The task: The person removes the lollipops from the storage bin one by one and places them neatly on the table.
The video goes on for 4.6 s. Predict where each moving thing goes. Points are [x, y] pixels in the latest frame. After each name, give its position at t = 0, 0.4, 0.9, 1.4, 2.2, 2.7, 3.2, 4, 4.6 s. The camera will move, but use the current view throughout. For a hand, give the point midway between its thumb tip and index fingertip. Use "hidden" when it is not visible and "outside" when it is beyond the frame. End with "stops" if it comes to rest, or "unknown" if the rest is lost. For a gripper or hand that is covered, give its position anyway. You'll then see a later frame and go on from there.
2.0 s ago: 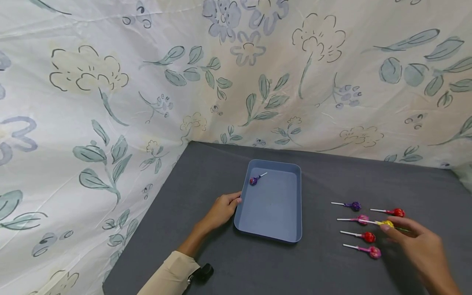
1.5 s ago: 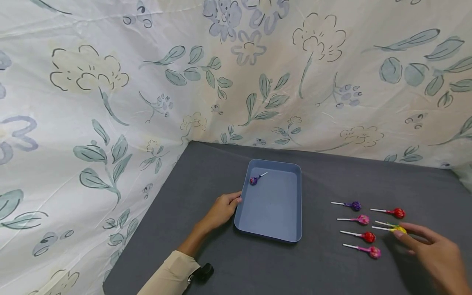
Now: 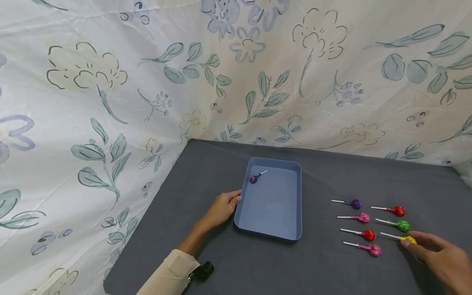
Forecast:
right hand: [412, 240] [414, 236] [403, 221] [371, 211] [335, 199] [319, 194] [304, 191] [285, 184] [278, 180]

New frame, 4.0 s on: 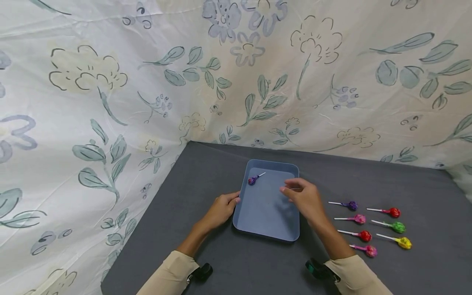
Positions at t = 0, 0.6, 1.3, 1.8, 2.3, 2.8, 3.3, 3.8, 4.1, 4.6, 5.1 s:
purple lollipop: [254, 179] [254, 179] [254, 179] [254, 179] [254, 179] [252, 180] [254, 182] [256, 178] [261, 175] [268, 176] [275, 179]
right hand: [284, 185] [276, 181] [265, 176] [259, 174] [255, 176] [252, 177] [255, 184] [256, 180] [257, 175] [266, 175] [276, 179]

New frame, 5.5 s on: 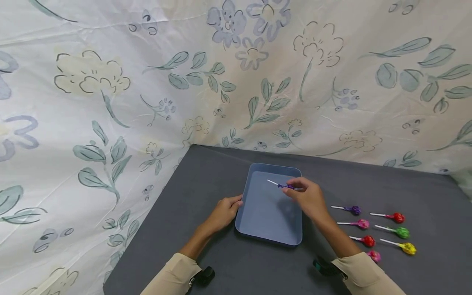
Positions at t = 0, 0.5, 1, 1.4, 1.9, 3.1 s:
purple lollipop: [285, 187] [293, 192] [307, 199] [317, 205] [331, 212] [374, 233]
right hand: [287, 187] [296, 191] [309, 198] [320, 202] [333, 209] [378, 226]

